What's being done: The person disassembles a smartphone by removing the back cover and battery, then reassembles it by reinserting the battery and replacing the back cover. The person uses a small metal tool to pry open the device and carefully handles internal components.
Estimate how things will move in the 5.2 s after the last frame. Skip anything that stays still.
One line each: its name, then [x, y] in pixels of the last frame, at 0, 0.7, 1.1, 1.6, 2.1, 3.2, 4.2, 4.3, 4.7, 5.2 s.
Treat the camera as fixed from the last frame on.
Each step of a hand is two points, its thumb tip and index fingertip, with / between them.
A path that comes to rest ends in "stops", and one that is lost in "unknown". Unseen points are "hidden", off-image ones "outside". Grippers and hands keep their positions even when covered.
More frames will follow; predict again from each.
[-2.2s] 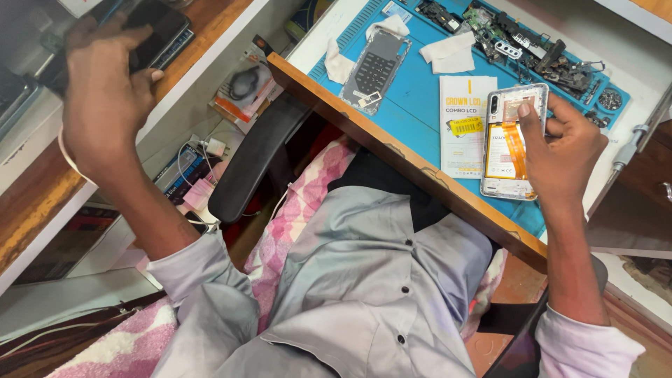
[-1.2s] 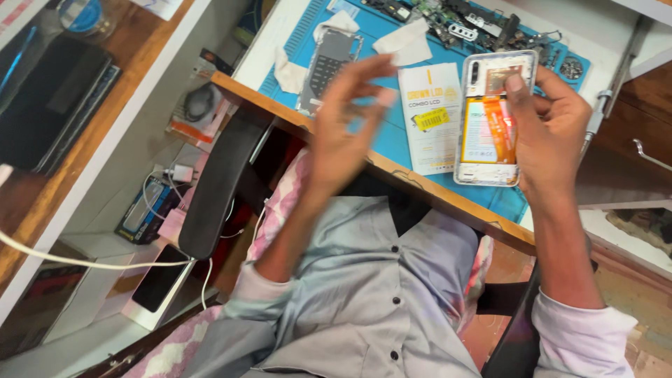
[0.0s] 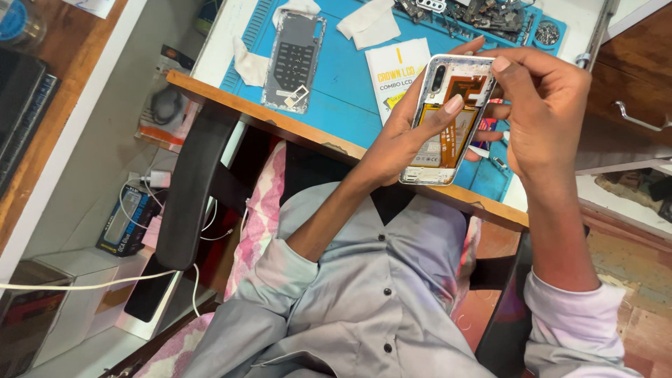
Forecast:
opened white smartphone with exposed battery: [447, 120] [445, 126] [445, 128] [444, 128] [443, 128] [440, 121] [431, 115] stops
left hand: [458, 101]/[468, 48] [458, 111]/[469, 60] [458, 111]/[471, 63] [457, 112]/[467, 70] [457, 114]/[468, 65] [449, 107]/[455, 60] [433, 93]/[439, 52] [437, 95]/[438, 54] [441, 100]/[441, 57] [437, 96]/[439, 54]
right hand: [500, 60]/[484, 63] [501, 73]/[485, 66] [496, 69]/[487, 66] [493, 71]/[486, 64] [494, 68]/[486, 68] [498, 67]/[499, 58] [471, 91]/[456, 61] [470, 90]/[455, 60] [472, 85]/[456, 65] [474, 88]/[453, 59]

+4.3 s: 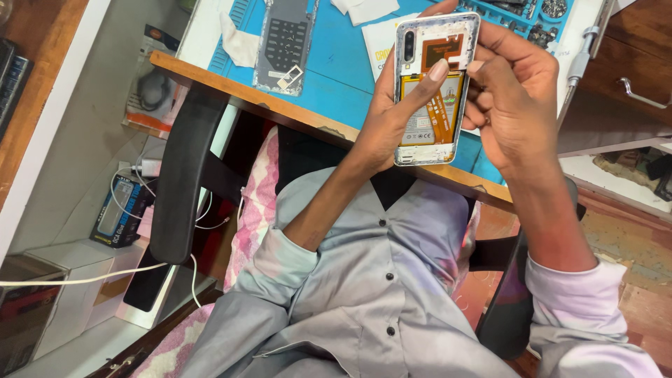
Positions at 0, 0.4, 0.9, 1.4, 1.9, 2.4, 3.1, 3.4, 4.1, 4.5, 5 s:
left hand: [439, 69]/[440, 23] [444, 73]/[443, 25] [440, 70]/[441, 22] [439, 69]/[443, 21] [446, 71]/[448, 22] [446, 64]/[452, 14] [443, 62]/[448, 8] [442, 61]/[443, 11] [455, 74]/[459, 26] [447, 70]/[454, 16] [444, 67]/[453, 17]
right hand: [475, 61]/[459, 29] [477, 56]/[460, 34] [480, 60]/[456, 28] [474, 60]/[459, 23] [483, 54]/[465, 38] [479, 54]/[459, 31] [478, 47]/[478, 25] [474, 47]/[482, 40] [485, 61]/[497, 59] [491, 42]/[498, 35] [482, 44]/[485, 37]

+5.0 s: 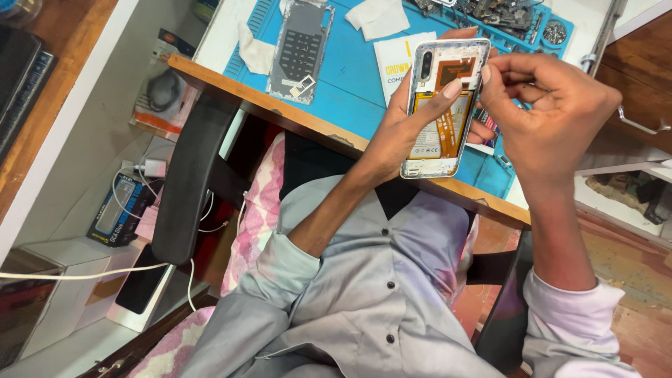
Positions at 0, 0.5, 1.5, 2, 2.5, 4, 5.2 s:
opened white smartphone with exposed battery: [443, 109] [443, 110] [451, 124] [453, 124] [451, 134] [433, 135] [430, 137]
left hand: [455, 86]/[463, 41] [456, 87]/[462, 43] [457, 123]/[461, 83] [458, 117]/[473, 70] [458, 119]/[473, 77] [439, 102]/[458, 61] [443, 108]/[459, 69]
right hand: [492, 67]/[494, 61] [491, 64]/[490, 60] [492, 94]/[504, 92] [523, 99]/[514, 105] [576, 89]/[560, 106] [609, 75]/[616, 49] [486, 83]/[491, 77]

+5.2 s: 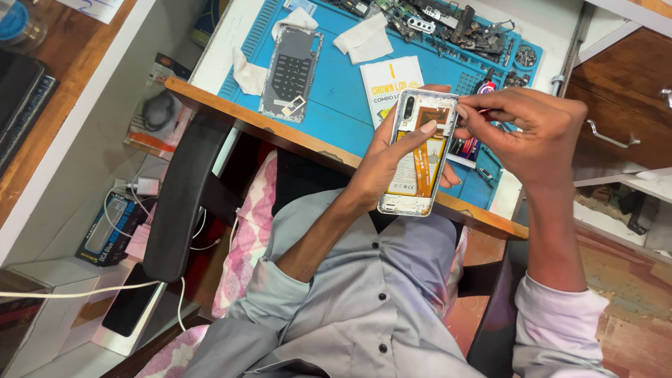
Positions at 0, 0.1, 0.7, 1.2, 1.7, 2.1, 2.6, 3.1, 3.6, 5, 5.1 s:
opened white smartphone with exposed battery: [419, 153] [419, 153] [418, 151] [398, 147] [399, 148] [391, 145] [396, 145] [397, 143] [402, 143] [397, 142] [396, 140]
left hand: [430, 126]/[444, 90] [431, 126]/[445, 89] [426, 121]/[437, 85] [426, 115]/[441, 98] [431, 117]/[437, 110] [414, 100]/[442, 94] [422, 103]/[447, 98] [426, 107]/[449, 99] [428, 103]/[454, 95] [414, 99]/[440, 91] [413, 97]/[440, 90]
right hand: [469, 103]/[473, 97] [469, 101]/[472, 96] [461, 102]/[467, 94] [446, 127]/[456, 117] [438, 137]/[448, 121] [456, 117]/[464, 110] [449, 124]/[455, 118] [452, 117]/[455, 122] [457, 120]/[464, 116] [452, 114]/[455, 105] [454, 110]/[456, 105]

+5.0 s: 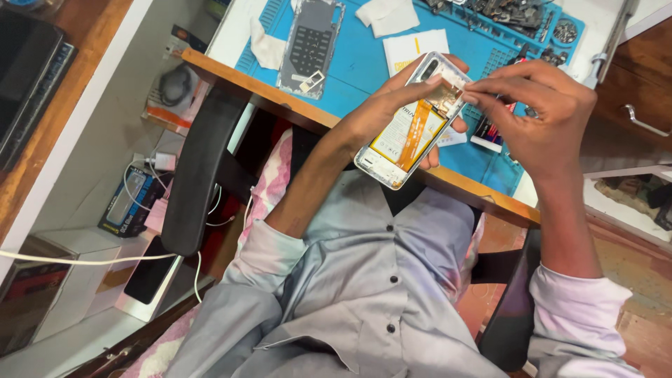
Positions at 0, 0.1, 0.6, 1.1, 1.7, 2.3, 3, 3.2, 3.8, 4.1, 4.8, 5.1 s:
opened white smartphone with exposed battery: [414, 122] [413, 120] [411, 122] [409, 120] [410, 116] [415, 119] [417, 122] [414, 121] [414, 111] [420, 104] [429, 91] [436, 82]
left hand: [435, 74]/[463, 67] [433, 73]/[463, 66] [424, 71]/[457, 62] [415, 65]/[455, 58] [389, 45]/[457, 44] [419, 57]/[466, 50] [420, 63]/[458, 65] [417, 62]/[453, 63] [410, 51]/[449, 50] [409, 54]/[443, 44] [412, 44]/[450, 30] [420, 39]/[458, 17]
right hand: [474, 92]/[478, 82] [477, 88]/[479, 82] [475, 92]/[477, 89] [561, 57]/[543, 77] [576, 59]/[597, 40] [408, 136]/[412, 119] [403, 133]/[407, 120] [404, 129]/[406, 116] [404, 141]/[414, 113] [411, 135]/[418, 114] [423, 116]/[429, 99] [430, 108]/[436, 88]

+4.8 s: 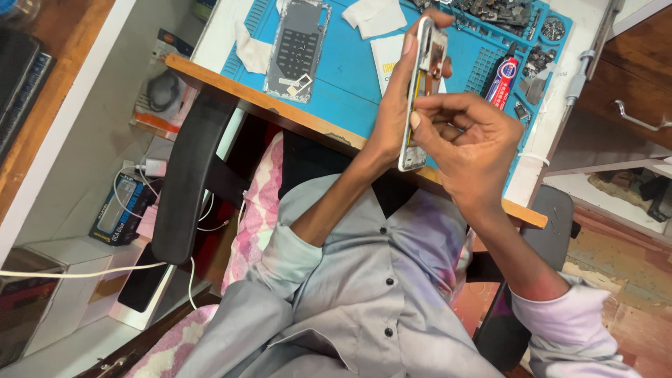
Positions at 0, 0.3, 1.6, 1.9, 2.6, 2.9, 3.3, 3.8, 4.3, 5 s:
opened white smartphone with exposed battery: [423, 92] [430, 83] [429, 80] [424, 82] [425, 86] [432, 95] [434, 98] [427, 95] [428, 102] [431, 104]
left hand: [406, 44]/[445, 29] [413, 39]/[452, 16] [412, 35]/[447, 10] [402, 40]/[434, 6] [405, 39]/[439, 12] [437, 50]/[458, 27] [432, 52]/[459, 27] [422, 52]/[446, 30] [434, 56]/[461, 41] [434, 54]/[467, 35]
right hand: [417, 119]/[423, 101] [424, 111]/[431, 90] [429, 109]/[433, 94] [430, 109]/[427, 90] [418, 118]/[428, 110] [430, 115]/[441, 107] [479, 90]/[481, 93] [418, 124]/[427, 112] [420, 125]/[432, 116] [472, 99]/[482, 99]

